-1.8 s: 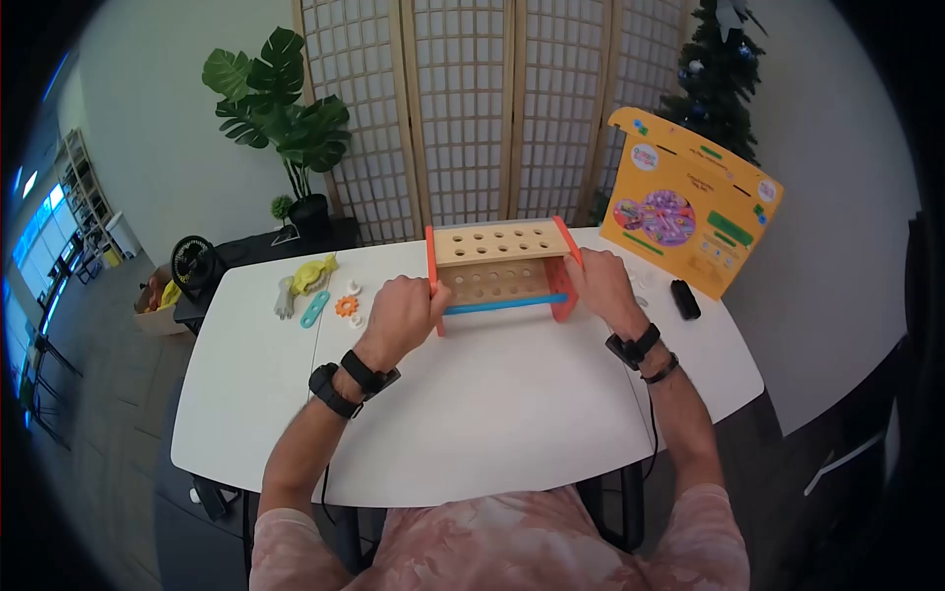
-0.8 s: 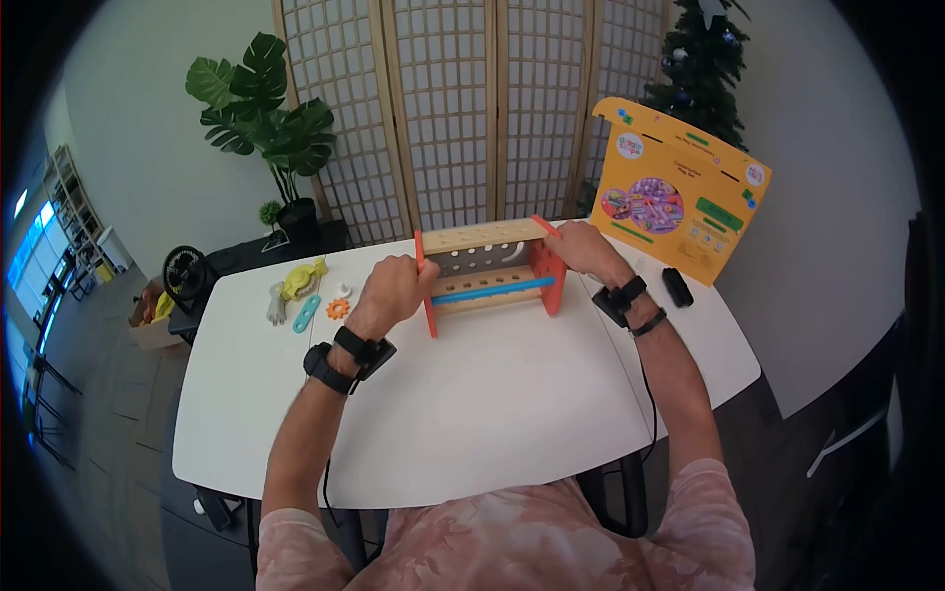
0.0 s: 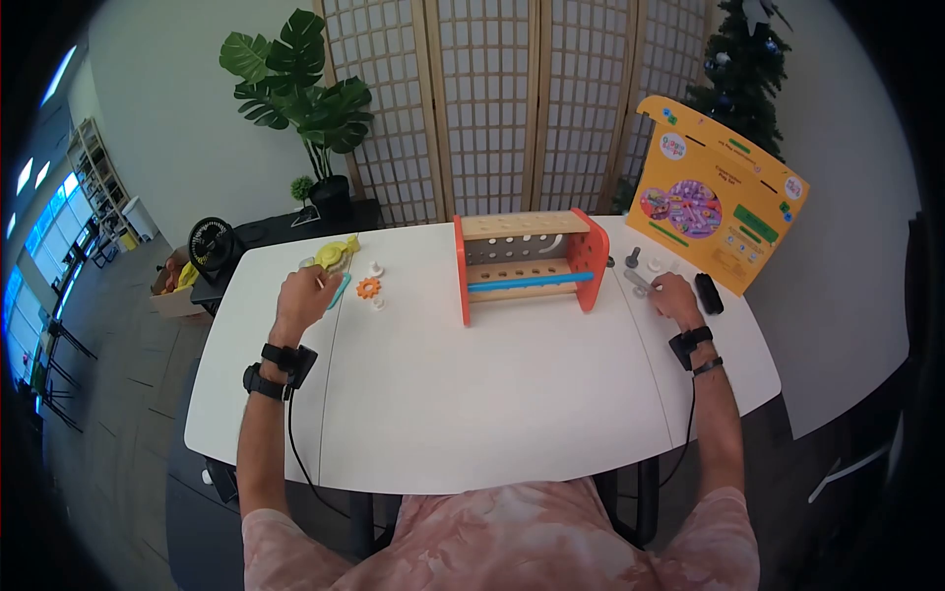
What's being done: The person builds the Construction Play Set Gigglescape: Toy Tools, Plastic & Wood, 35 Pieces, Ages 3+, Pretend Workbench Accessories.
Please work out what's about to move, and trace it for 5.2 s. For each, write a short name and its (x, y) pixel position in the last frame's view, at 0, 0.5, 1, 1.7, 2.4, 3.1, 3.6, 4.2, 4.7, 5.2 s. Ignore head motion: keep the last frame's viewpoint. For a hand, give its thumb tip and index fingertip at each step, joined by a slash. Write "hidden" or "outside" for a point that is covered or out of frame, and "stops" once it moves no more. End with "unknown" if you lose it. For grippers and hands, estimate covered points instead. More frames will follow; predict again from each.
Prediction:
gray toy wrench: (638, 281) (660, 282) (588, 347) (569, 345) (510, 340) (511, 339) (490, 366) (506, 348) (501, 332) (492, 324)
white toy nut: (378, 304) (385, 307) (392, 310) (439, 303) (481, 345) (481, 332) (472, 329) (493, 314) (493, 300) (483, 296)
white toy bolt: (375, 270) (375, 270) (375, 270) (375, 270) (375, 270) (375, 270) (375, 270) (375, 270) (383, 259) (449, 276)
left hand: (340, 273)/(326, 288) (375, 309)/(376, 297) (388, 310)/(385, 302) (438, 310)/(435, 298) (473, 349)/(475, 334) (465, 326)/(471, 320) (441, 282)/(455, 307) (368, 268)/(360, 249) (389, 254)/(381, 252) (443, 278)/(446, 263)
right hand: (651, 291)/(653, 290) (667, 299)/(666, 296) (604, 339)/(596, 336) (587, 352)/(591, 341) (533, 345)/(529, 328) (534, 354)/(520, 332) (507, 374)/(486, 372) (519, 354)/(505, 356) (514, 338)/(502, 340) (501, 328)/(490, 331)

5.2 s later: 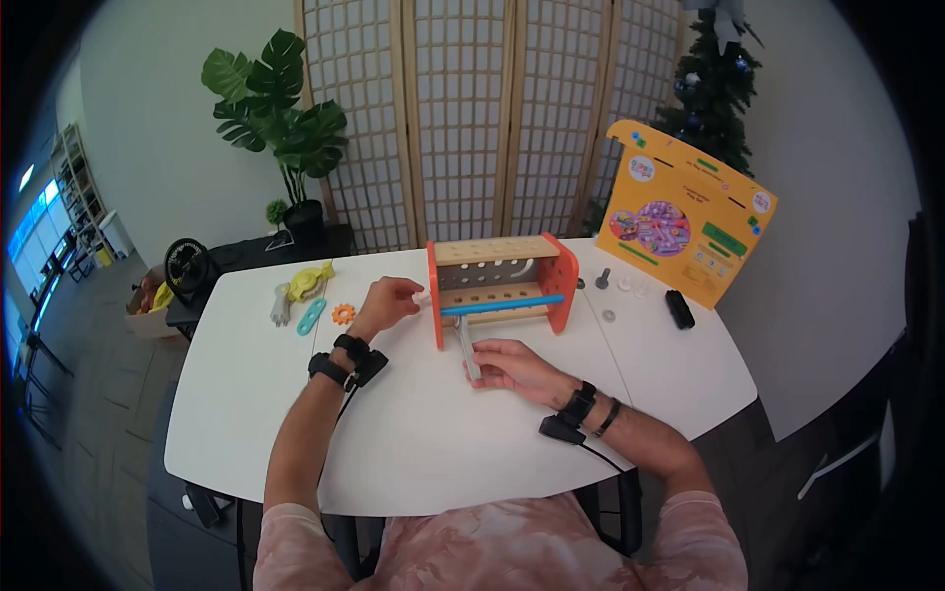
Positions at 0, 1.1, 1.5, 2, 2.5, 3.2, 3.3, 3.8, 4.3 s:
gray toy wrench: (467, 347) (459, 313) stops
right hand: (476, 351)/(466, 354) (465, 313)/(457, 310) (461, 321)/(454, 315) (460, 317)/(452, 315) (459, 316)/(452, 318) stops

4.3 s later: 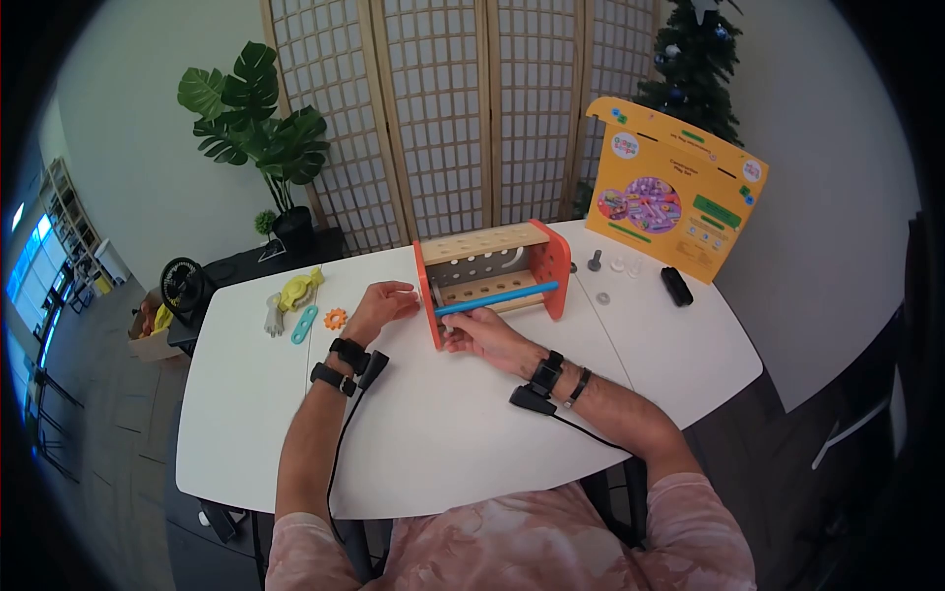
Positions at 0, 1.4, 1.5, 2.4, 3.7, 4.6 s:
gray toy wrench: (442, 310) (440, 310) (440, 311) (439, 311) (439, 312) (462, 354)
left hand: (413, 294)/(416, 287) (411, 291)/(414, 281) (412, 293)/(416, 283) (410, 293)/(410, 276) (416, 288)/(416, 291) (393, 257)/(388, 257)
right hand: (446, 313)/(441, 320) (441, 312)/(436, 321) (441, 313)/(436, 322) (441, 313)/(436, 322) (439, 313)/(435, 322) (482, 354)/(468, 350)

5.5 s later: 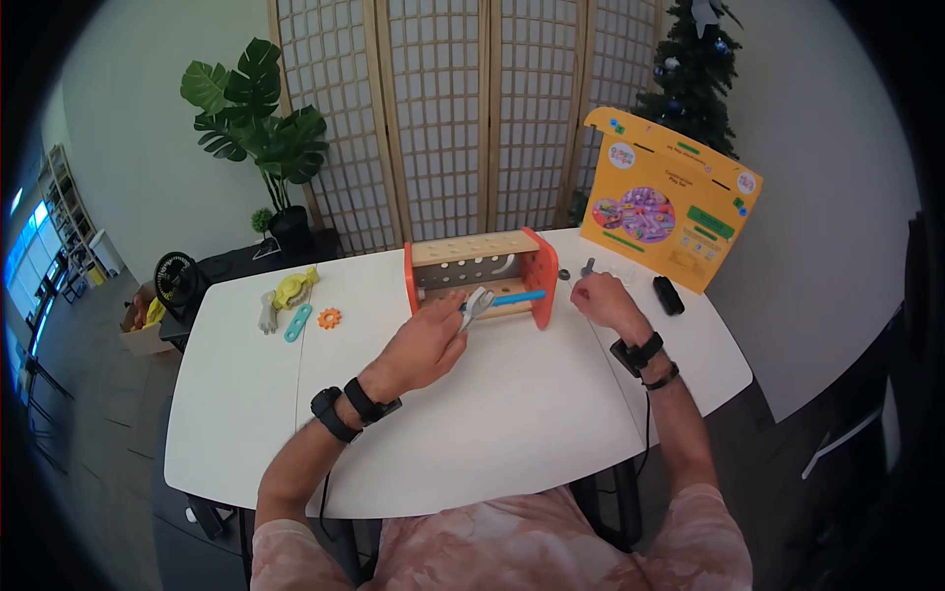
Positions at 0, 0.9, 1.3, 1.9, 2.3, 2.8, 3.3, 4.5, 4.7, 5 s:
gray toy wrench: (468, 315) (442, 331) (456, 342) (461, 346) (457, 337) (455, 337) (481, 314) (470, 302) stops
dark gray toy nut: (564, 275) (565, 284) (515, 265) (472, 305) (464, 302) (461, 300) (478, 283) (463, 274) stops
dark gray toy bolt: (588, 267) (588, 267) (588, 267) (588, 267) (575, 260) (566, 255) (521, 204) (467, 240) stops
left hand: (463, 332)/(462, 315) (445, 346)/(447, 353) (459, 348)/(475, 363) (466, 350)/(485, 362) (461, 344)/(475, 343) (459, 344)/(473, 341) (482, 320)/(499, 317) (472, 303)/(477, 307) (471, 302)/(476, 305) (474, 301)/(483, 303)
right hand: (581, 296)/(578, 295) (566, 292)/(562, 284) (536, 272)/(531, 259) (495, 321)/(485, 308) (577, 239)/(567, 232) (574, 261)/(570, 257) (522, 209)/(515, 197) (467, 231)/(460, 223) stops

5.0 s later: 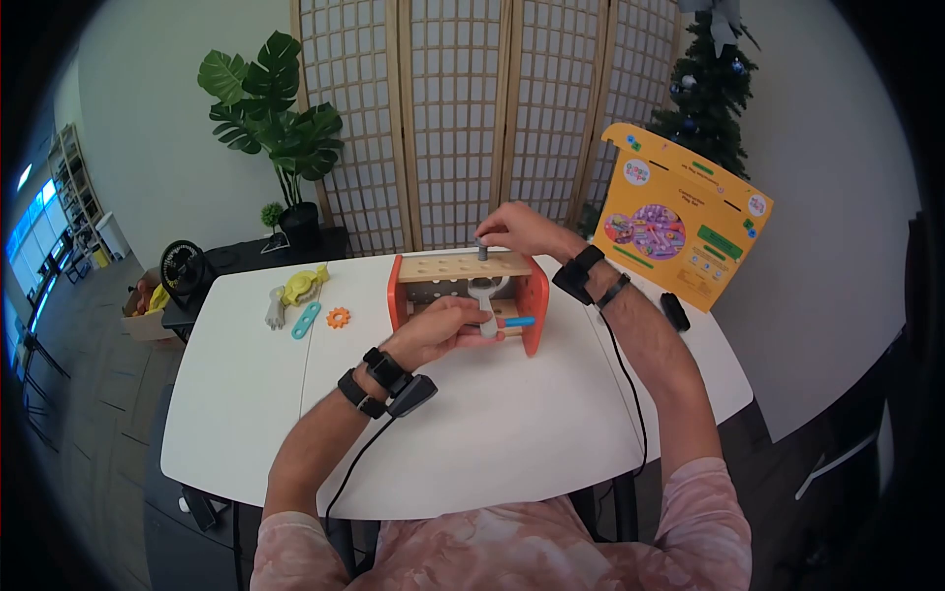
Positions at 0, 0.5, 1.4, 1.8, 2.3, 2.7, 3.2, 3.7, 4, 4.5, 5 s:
left hand: (487, 310)/(496, 312) (488, 307)/(492, 313) (485, 304)/(489, 310) (485, 297)/(490, 300) (489, 296)/(486, 297) (491, 297)/(490, 296) (491, 296)/(492, 293) (489, 296)/(494, 291) (489, 296)/(491, 292) (488, 294)/(492, 291) (487, 295)/(485, 294)
right hand: (484, 238)/(478, 231) (486, 253)/(474, 248) (482, 252)/(478, 246) (482, 253)/(478, 246) (474, 249)/(486, 247) (476, 252)/(493, 251) (470, 245)/(490, 249) (466, 245)/(484, 244) (476, 246)/(495, 246) (469, 245)/(485, 246) (470, 243)/(482, 243)

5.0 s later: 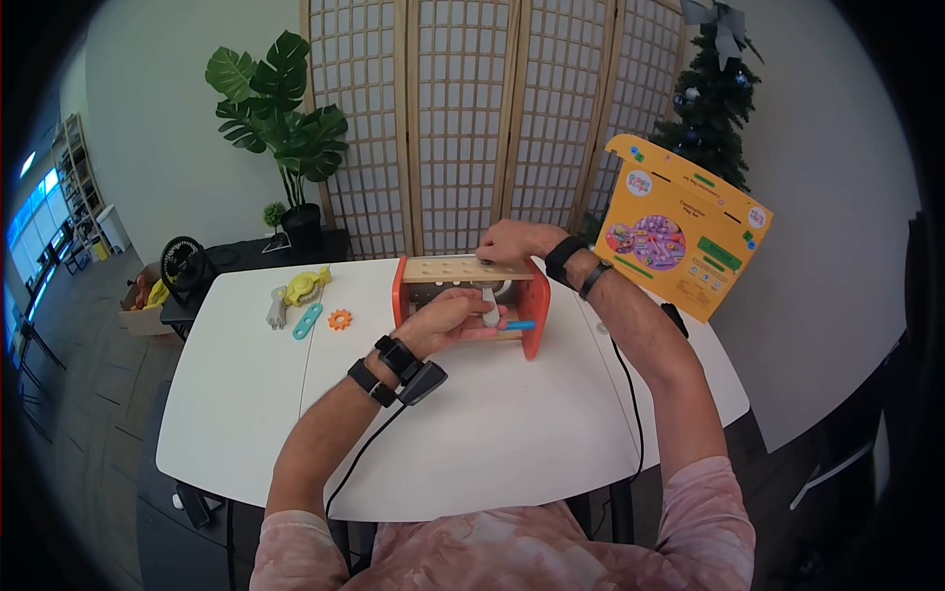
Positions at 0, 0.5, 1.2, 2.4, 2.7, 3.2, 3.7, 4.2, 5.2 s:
gray toy wrench: (489, 301) (490, 301) (490, 300) (490, 300) (490, 300) (489, 301) (490, 301) (490, 301) (381, 256)
left hand: (490, 301)/(487, 299) (490, 301)/(487, 301) (489, 298)/(492, 298) (491, 300)/(495, 296) (491, 300)/(495, 295) (491, 301)/(494, 296) (492, 301)/(494, 295) (492, 300)/(492, 295) (401, 270)/(381, 266)
right hand: (474, 249)/(485, 249) (474, 247)/(489, 250) (474, 252)/(494, 256) (475, 252)/(497, 256) (475, 254)/(497, 258) (474, 253)/(490, 258) (478, 254)/(494, 256) (478, 255)/(491, 256) (532, 288)/(565, 290)

